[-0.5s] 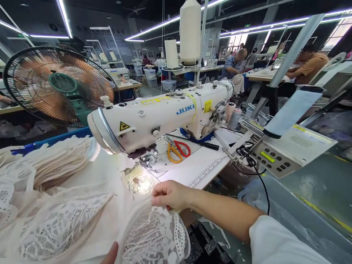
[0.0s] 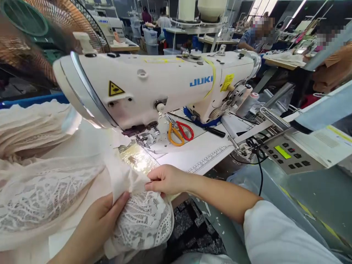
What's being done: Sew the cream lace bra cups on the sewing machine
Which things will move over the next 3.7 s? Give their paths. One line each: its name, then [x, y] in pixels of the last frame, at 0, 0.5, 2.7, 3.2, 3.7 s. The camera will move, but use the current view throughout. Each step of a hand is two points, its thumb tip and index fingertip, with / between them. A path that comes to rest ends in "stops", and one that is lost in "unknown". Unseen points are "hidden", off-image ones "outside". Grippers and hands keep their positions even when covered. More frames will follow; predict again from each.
cream lace bra: [140, 216] [152, 238] [159, 221] [154, 214] [138, 201]
left hand: [137, 195]/[125, 216] [146, 209]/[146, 205] [140, 166]/[139, 152] [139, 166]/[139, 154] [142, 175]/[146, 174]
right hand: [143, 194]/[154, 192] [154, 183]/[161, 193] [174, 253]/[160, 224] [170, 248]/[148, 245] [158, 229]/[126, 219]

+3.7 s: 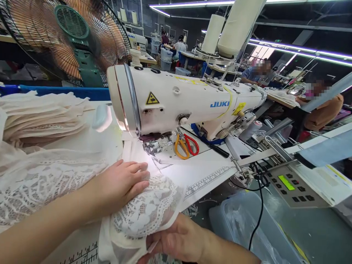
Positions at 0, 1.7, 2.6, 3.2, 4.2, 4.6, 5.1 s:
cream lace bra: [142, 211] [114, 200] [117, 206] [115, 189] [114, 185] [117, 185] [125, 183]
left hand: [148, 182]/[149, 181] [133, 171]/[147, 163] [145, 181]/[155, 180] [134, 165]/[150, 165] [135, 183]/[139, 184] [132, 151]/[126, 156] [122, 172]/[136, 160]
right hand: [171, 247]/[128, 231] [108, 245]/[104, 212] [165, 177]/[161, 178] [163, 175]/[151, 160] [153, 192]/[150, 190] [130, 217]/[130, 195] [151, 184]/[147, 176]

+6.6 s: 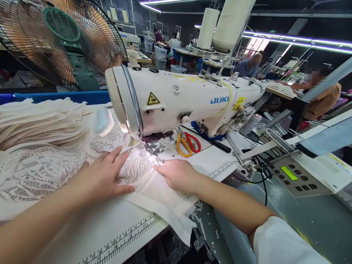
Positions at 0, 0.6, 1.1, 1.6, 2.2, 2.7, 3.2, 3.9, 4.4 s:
cream lace bra: [131, 165] [130, 157] [129, 153] [132, 152] [124, 146] [118, 143] [112, 143] [93, 136] [33, 167]
left hand: [129, 185]/[124, 152] [121, 166]/[120, 139] [120, 156]/[117, 140] [121, 143]/[122, 136] [150, 184]/[154, 176] [140, 171]/[150, 170] [132, 161]/[143, 163] [126, 137]/[122, 144] [106, 175]/[99, 166]
right hand: [164, 176]/[155, 170] [162, 175]/[149, 157] [167, 175]/[153, 164] [170, 180]/[162, 178] [171, 181]/[161, 177] [166, 174]/[152, 165] [162, 177]/[149, 157] [167, 185]/[148, 162] [160, 178]/[148, 167]

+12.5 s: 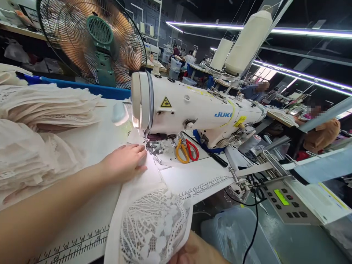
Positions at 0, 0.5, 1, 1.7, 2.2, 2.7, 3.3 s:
cream lace bra: [151, 224] [143, 204] [135, 189] [128, 187] [118, 184] [120, 190] [116, 197]
left hand: [145, 167]/[144, 156] [152, 177]/[148, 176] [154, 166]/[150, 169] [148, 168]/[148, 159] [142, 166]/[141, 160] unknown

